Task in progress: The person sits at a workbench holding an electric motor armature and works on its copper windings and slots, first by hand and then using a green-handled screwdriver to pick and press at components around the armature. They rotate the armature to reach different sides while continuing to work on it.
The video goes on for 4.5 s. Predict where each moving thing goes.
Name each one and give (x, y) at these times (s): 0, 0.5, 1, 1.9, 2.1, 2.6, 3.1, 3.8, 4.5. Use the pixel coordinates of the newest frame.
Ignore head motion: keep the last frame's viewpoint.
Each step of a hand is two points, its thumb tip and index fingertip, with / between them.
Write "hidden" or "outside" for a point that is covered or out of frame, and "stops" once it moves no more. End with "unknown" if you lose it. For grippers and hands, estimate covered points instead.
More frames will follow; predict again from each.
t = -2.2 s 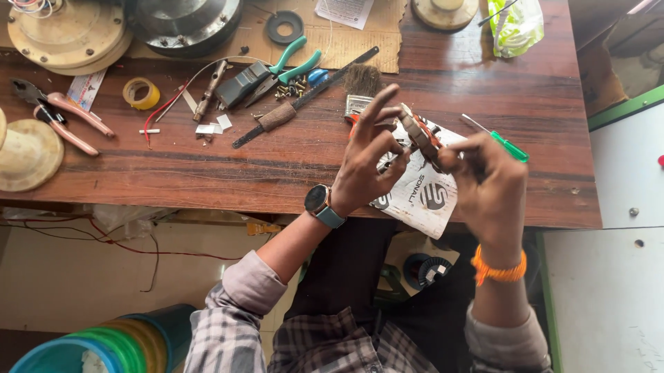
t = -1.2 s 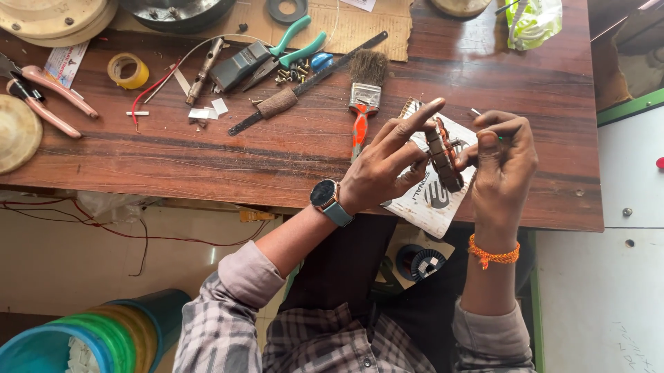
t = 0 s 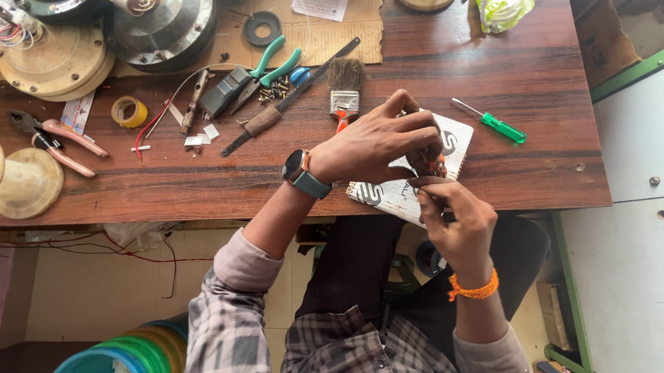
round motor armature with copper windings: (425, 153) (424, 147) (422, 138) (420, 137) (419, 136) (418, 130) (423, 130) (454, 141) (368, 85)
left hand: (413, 178)/(439, 148) (407, 192)/(402, 187) (412, 156)/(401, 155) (407, 145)/(399, 135) (409, 151)/(407, 149) (444, 156)/(406, 126) (401, 127)/(401, 89) (445, 144)/(464, 90) (341, 118)/(306, 60)
right hand: (420, 192)/(425, 189) (405, 209)/(409, 207) (438, 124)/(444, 126) (431, 127)/(442, 127) (436, 128)/(448, 129) (457, 163)/(463, 161) (435, 175)/(441, 172) (414, 172)/(415, 168) (440, 174)/(434, 159)

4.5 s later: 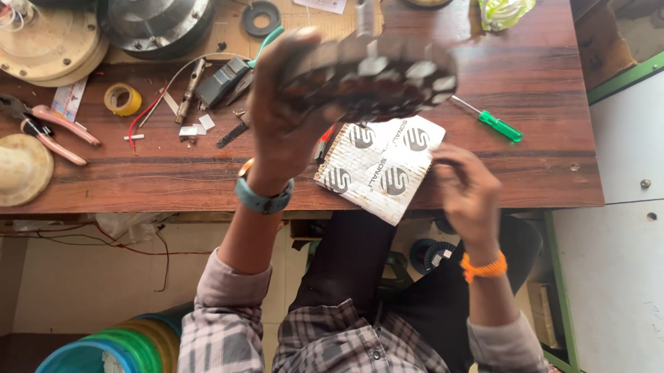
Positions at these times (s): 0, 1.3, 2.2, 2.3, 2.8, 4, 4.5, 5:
round motor armature with copper windings: (368, 78) (442, 127) (449, 131) (449, 132) (449, 134) (454, 134) (463, 136) (464, 135)
left hand: (340, 111)/(306, 50) (432, 136)/(465, 80) (448, 109)/(438, 104) (448, 110)/(438, 103) (460, 119)/(461, 64) (476, 139)/(479, 118) (480, 119)/(464, 112) (495, 125)/(476, 73)
right hand: (437, 170)/(431, 156) (436, 173)/(438, 151) (483, 83)/(481, 81) (474, 78)/(472, 77) (475, 92)/(476, 88) (469, 151)/(472, 143) (481, 123)/(484, 120) (496, 88)/(503, 90)

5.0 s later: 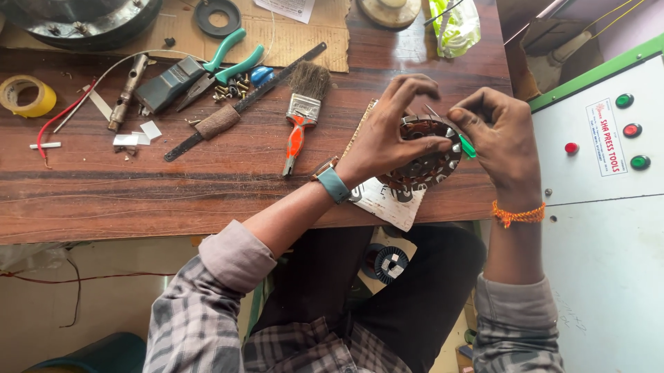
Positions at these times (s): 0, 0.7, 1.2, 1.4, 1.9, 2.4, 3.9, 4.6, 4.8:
left hand: (447, 144)/(431, 96) (433, 135)/(424, 62) (427, 135)/(419, 65) (430, 138)/(448, 108) (439, 145)/(429, 135) (438, 140)/(432, 115) (440, 145)/(425, 137) (441, 144)/(436, 119) (438, 147)/(442, 92)
right hand: (448, 111)/(452, 113) (441, 113)/(440, 115) (462, 135)/(461, 136) (449, 148)/(448, 144) (454, 151)/(453, 149) (439, 103)/(441, 101) (463, 148)/(467, 150) (430, 118)/(427, 120) (448, 133)/(446, 134)

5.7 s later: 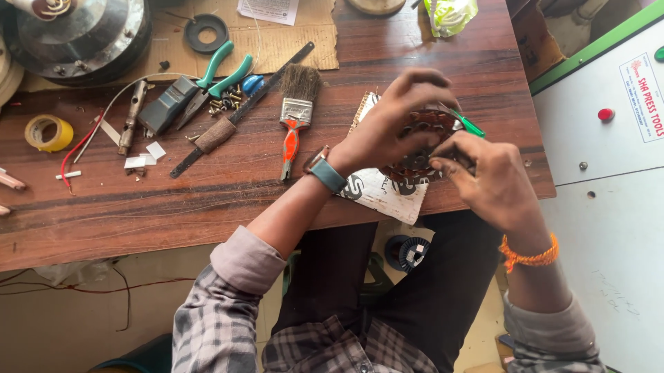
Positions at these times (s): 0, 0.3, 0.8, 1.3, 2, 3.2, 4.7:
left hand: (437, 146)/(451, 112) (445, 140)/(434, 129) (444, 135)/(427, 125) (445, 127)/(425, 107) (436, 128)/(427, 55) (439, 149)/(440, 133) (434, 131)/(440, 95)
right hand: (439, 159)/(438, 151) (460, 142)/(461, 139) (441, 98)/(446, 98) (441, 93)/(442, 97) (445, 112)/(445, 114) (446, 173)/(448, 164) (468, 119)/(468, 117)

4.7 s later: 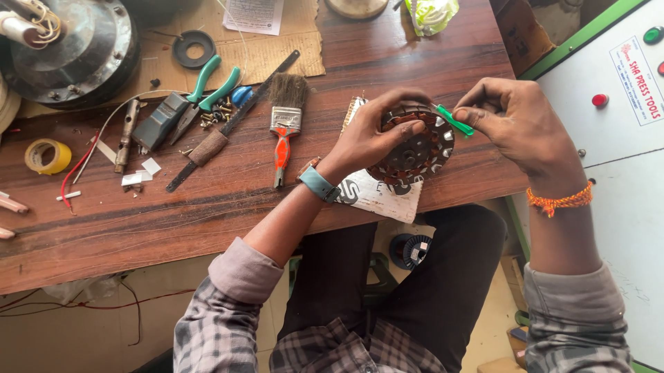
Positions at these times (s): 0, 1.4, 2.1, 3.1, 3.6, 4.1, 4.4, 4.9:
left hand: (423, 130)/(427, 93) (423, 129)/(405, 124) (433, 130)/(430, 79) (428, 125)/(415, 110) (428, 129)/(417, 69) (417, 126)/(413, 77) (420, 132)/(433, 117) (419, 133)/(427, 97)
right hand: (456, 115)/(456, 113) (440, 87)/(445, 87) (472, 124)/(471, 124) (450, 100)/(453, 101) (438, 102)/(439, 103) (432, 106)/(431, 106) (441, 114)/(438, 115) (477, 129)/(469, 124)

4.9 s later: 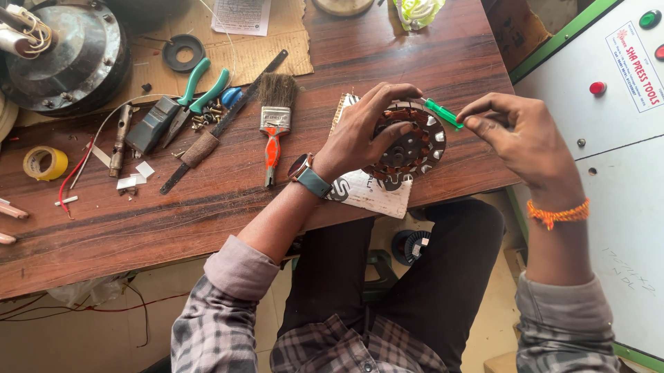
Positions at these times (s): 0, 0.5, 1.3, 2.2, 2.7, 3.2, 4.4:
left hand: (410, 128)/(416, 91) (418, 131)/(436, 102) (424, 119)/(406, 87) (425, 125)/(392, 53) (415, 124)/(385, 48) (423, 141)/(435, 112) (422, 130)/(410, 119)
right hand: (469, 122)/(461, 117) (427, 156)/(422, 145) (427, 93)/(427, 89) (418, 97)/(422, 94) (444, 112)/(441, 107) (431, 148)/(427, 141) (422, 99)/(423, 100)

